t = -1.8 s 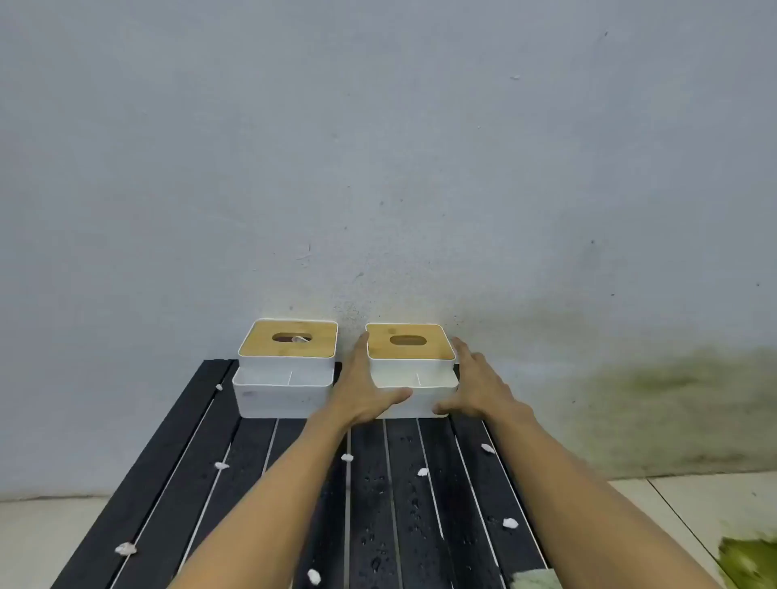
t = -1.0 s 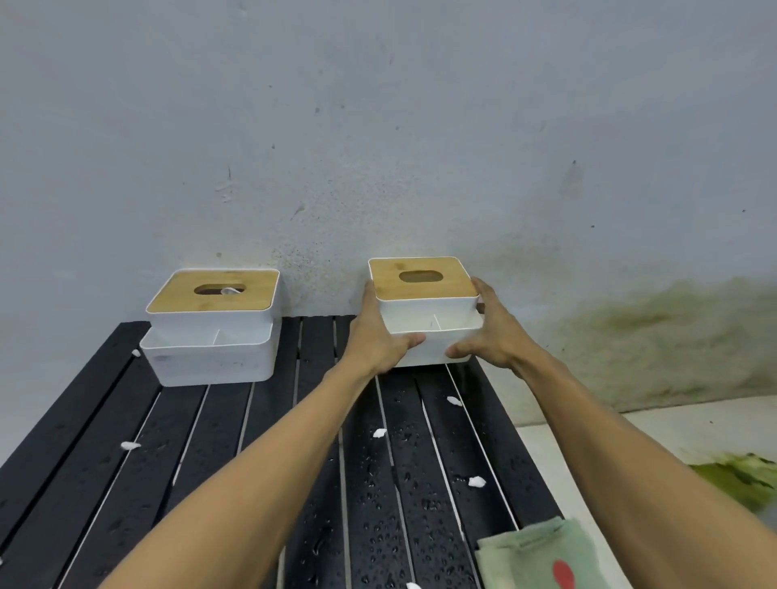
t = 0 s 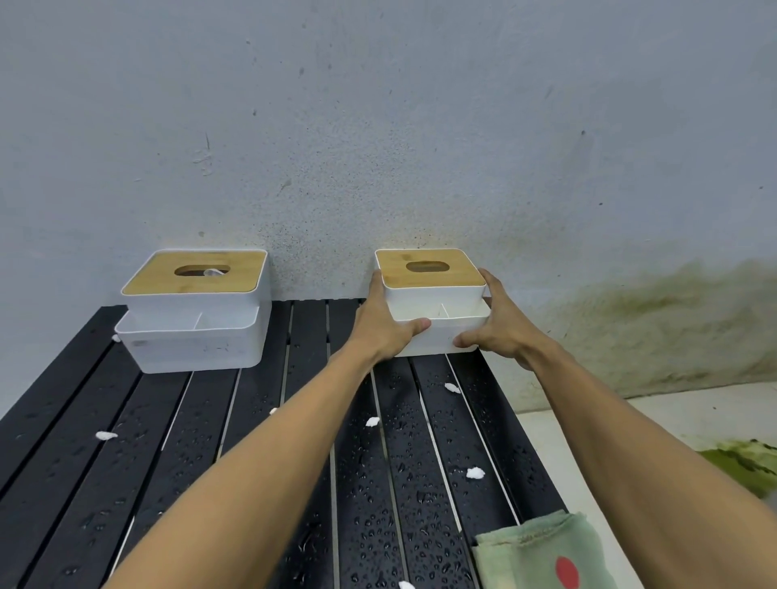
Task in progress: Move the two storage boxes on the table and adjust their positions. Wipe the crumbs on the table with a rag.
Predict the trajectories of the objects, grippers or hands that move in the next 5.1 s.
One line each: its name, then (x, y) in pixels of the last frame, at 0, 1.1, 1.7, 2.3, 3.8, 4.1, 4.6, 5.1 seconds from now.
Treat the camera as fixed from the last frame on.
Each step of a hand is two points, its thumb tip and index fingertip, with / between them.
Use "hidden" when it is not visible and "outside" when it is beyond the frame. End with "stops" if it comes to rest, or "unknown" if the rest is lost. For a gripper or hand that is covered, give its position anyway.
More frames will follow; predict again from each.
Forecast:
white storage box with wooden lid and item inside: (195, 311) (198, 309) (273, 299) (313, 307) (323, 304) stops
green rag with red spots: (541, 555) (541, 555) (541, 555) (541, 555) (541, 555) (541, 555) outside outside
left hand: (430, 319)/(393, 269) (171, 370)/(129, 274) (248, 349)/(206, 267) (292, 353)/(251, 274) (296, 349)/(262, 280) (258, 488)/(249, 425) outside outside/(189, 530)
right hand: (454, 348)/(477, 272) (223, 366)/(253, 269) (301, 343)/(323, 257) (340, 350)/(361, 268) (355, 361)/(396, 275) (422, 452)/(464, 368) outside/(533, 563) outside/(541, 543)

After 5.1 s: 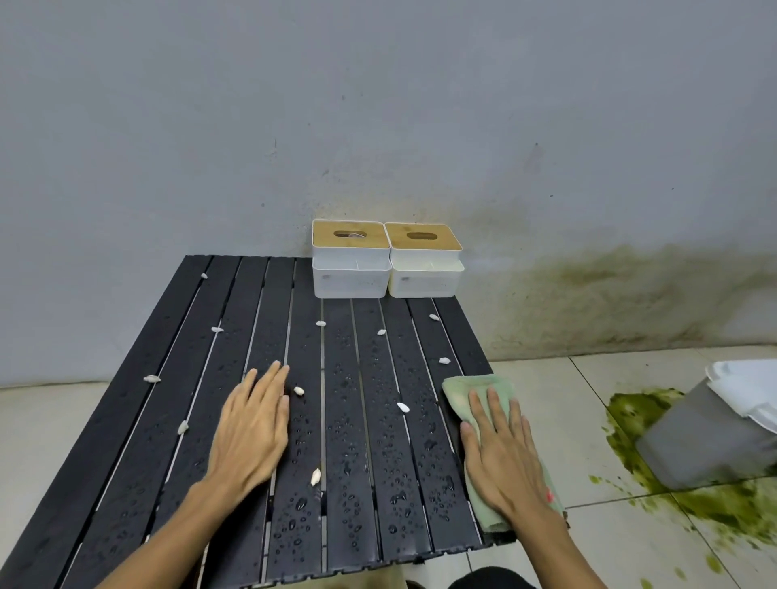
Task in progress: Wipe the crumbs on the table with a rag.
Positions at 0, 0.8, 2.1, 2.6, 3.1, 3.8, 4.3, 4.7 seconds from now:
green rag with red spots: (495, 447) (471, 401) (459, 344) (483, 333) (451, 345) (439, 348) (388, 347) (390, 361)
left hand: (284, 398)/(284, 370) (285, 372)/(285, 351) (293, 366)/(290, 345) (294, 366)/(291, 347) (293, 365)/(291, 343) (295, 366)/(292, 344) (293, 365)/(291, 343) (287, 367)/(281, 336)
right hand: (468, 422)/(477, 388) (452, 360)/(444, 344) (421, 315)/(422, 302) (487, 285)/(473, 289) (406, 317)/(411, 305) (412, 301)/(416, 297) (343, 319)/(344, 306) (348, 317)/(327, 317)

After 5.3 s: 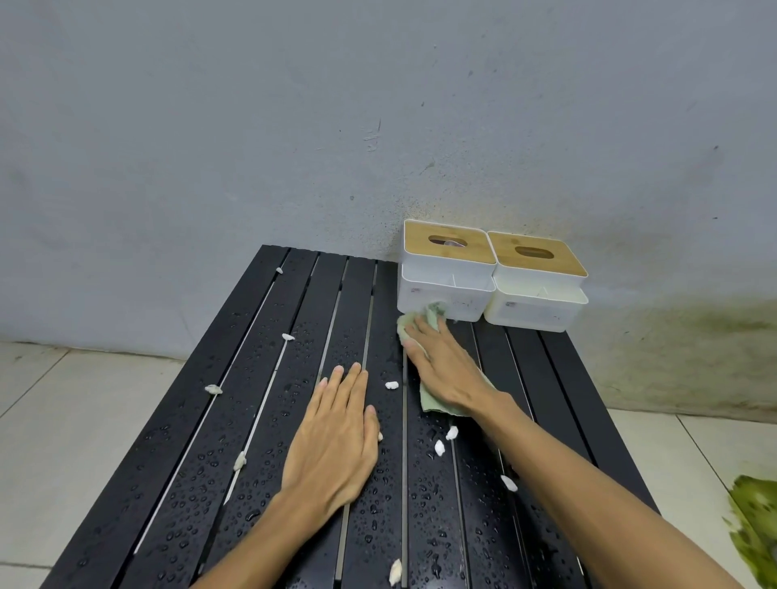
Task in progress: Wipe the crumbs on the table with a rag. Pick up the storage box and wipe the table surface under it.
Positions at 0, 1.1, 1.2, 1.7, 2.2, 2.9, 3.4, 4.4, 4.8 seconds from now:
green rag with red spots: (437, 362) (426, 385) (426, 384) (421, 361) (501, 413) (537, 500) (580, 472) (545, 381) (544, 381)
left hand: (371, 406)/(363, 366) (346, 408)/(350, 368) (348, 408)/(349, 369) (353, 407)/(351, 371) (351, 409)/(351, 370) (349, 407)/(349, 371) (353, 407)/(354, 370) (500, 322)/(495, 293) (501, 309)/(502, 291)
right hand: (410, 340)/(409, 321) (396, 395)/(381, 368) (392, 381)/(385, 349) (394, 350)/(395, 327) (485, 392)/(463, 377) (507, 497)/(485, 459) (539, 450)/(546, 410) (516, 374)/(527, 345) (519, 375)/(528, 345)

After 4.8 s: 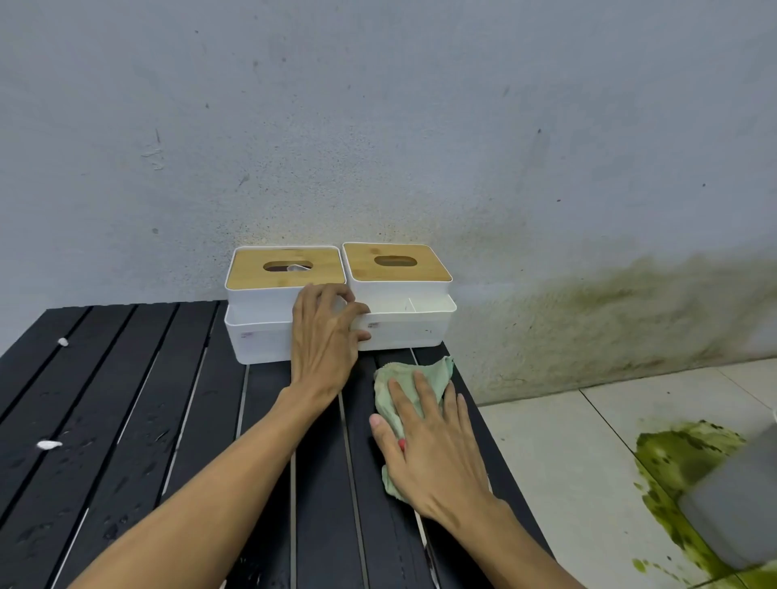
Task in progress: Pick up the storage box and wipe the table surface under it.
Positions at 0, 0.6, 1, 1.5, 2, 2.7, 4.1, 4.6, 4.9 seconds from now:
cream-white storage box with wooden lid: (399, 296) (406, 283) (398, 236) (384, 220) (381, 207) (372, 194) (397, 220) (408, 257) (401, 284)
green rag with red spots: (412, 415) (414, 416) (417, 417) (411, 372) (412, 365) (379, 345) (398, 319) (439, 423) (448, 436)
left hand: (362, 335)/(358, 314) (368, 316)/(366, 300) (359, 270)/(352, 251) (348, 248)/(341, 225) (341, 234)/(331, 214) (329, 224)/(320, 203) (351, 253)/(348, 232) (365, 288)/(362, 268) (368, 312)/(366, 294)
right hand: (378, 418)/(393, 373) (377, 418)/(393, 373) (388, 414)/(392, 374) (385, 373)/(395, 345) (394, 358)/(405, 331) (371, 350)/(355, 327) (386, 311)/(390, 292) (432, 428)/(425, 382) (432, 440)/(428, 390)

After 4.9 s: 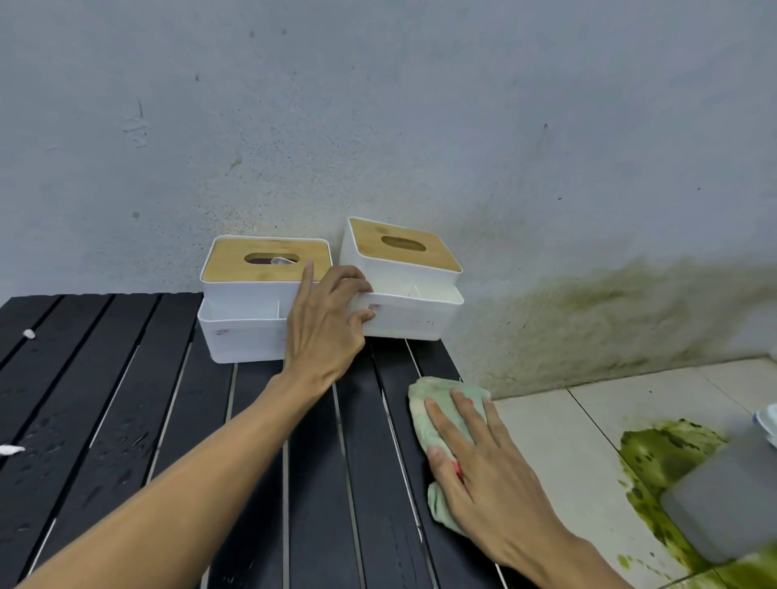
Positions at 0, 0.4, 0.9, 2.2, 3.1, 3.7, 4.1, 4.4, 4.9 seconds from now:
white storage box with wooden lid and item inside: (261, 299) (261, 299) (261, 299) (250, 297) (207, 226) (182, 199) (169, 191) (169, 192) (186, 206)
green rag with red spots: (452, 440) (451, 439) (451, 440) (325, 412) (295, 349) (231, 341) (219, 320) (171, 395) (259, 326)
left hand: (367, 308)/(366, 288) (369, 315)/(363, 300) (367, 332)/(359, 307) (220, 329)/(211, 320) (161, 256)/(144, 235) (130, 224)/(110, 200) (109, 215)/(90, 192) (106, 221)/(87, 197) (118, 237)/(100, 214)
right hand: (436, 445)/(430, 391) (441, 449)/(431, 392) (440, 449)/(429, 394) (296, 411)/(297, 367) (266, 352)/(275, 317) (179, 378)/(206, 329) (144, 329)/(194, 292) (104, 445)/(142, 372) (224, 323)/(240, 299)

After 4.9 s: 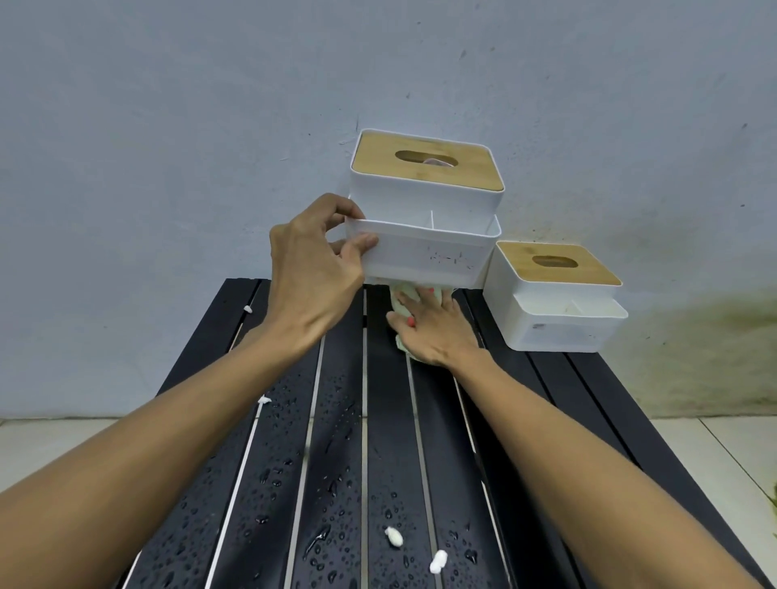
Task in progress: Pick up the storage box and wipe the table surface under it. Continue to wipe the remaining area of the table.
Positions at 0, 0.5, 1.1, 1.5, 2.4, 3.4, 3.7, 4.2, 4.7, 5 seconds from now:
white storage box with wooden lid and item inside: (425, 210) (442, 261) (450, 287) (454, 293) stops
green rag with red spots: (419, 318) (494, 436) (500, 437) (499, 437) (465, 434) (328, 363) (319, 305) (291, 312) (266, 332) (244, 295)
small white paper crumb: (248, 308) (248, 308) (248, 308) (248, 308) (248, 308) (248, 308) (248, 308) (248, 308) (247, 342) (250, 350)
left hand: (372, 235)/(361, 216) (403, 292)/(394, 276) (423, 319)/(413, 304) (427, 323)/(415, 306) (253, 331)/(245, 304) (162, 387)/(171, 385) (162, 388)/(173, 395) (160, 389)/(171, 398) (161, 389)/(172, 397) (164, 389)/(171, 378)
right hand: (395, 313)/(399, 292) (471, 465)/(459, 402) (474, 470)/(463, 403) (474, 472)/(462, 404) (457, 469)/(426, 410) (322, 376)/(311, 344) (306, 302)/(310, 284) (281, 301)/(266, 301) (265, 313)/(238, 338) (222, 285)/(218, 284)

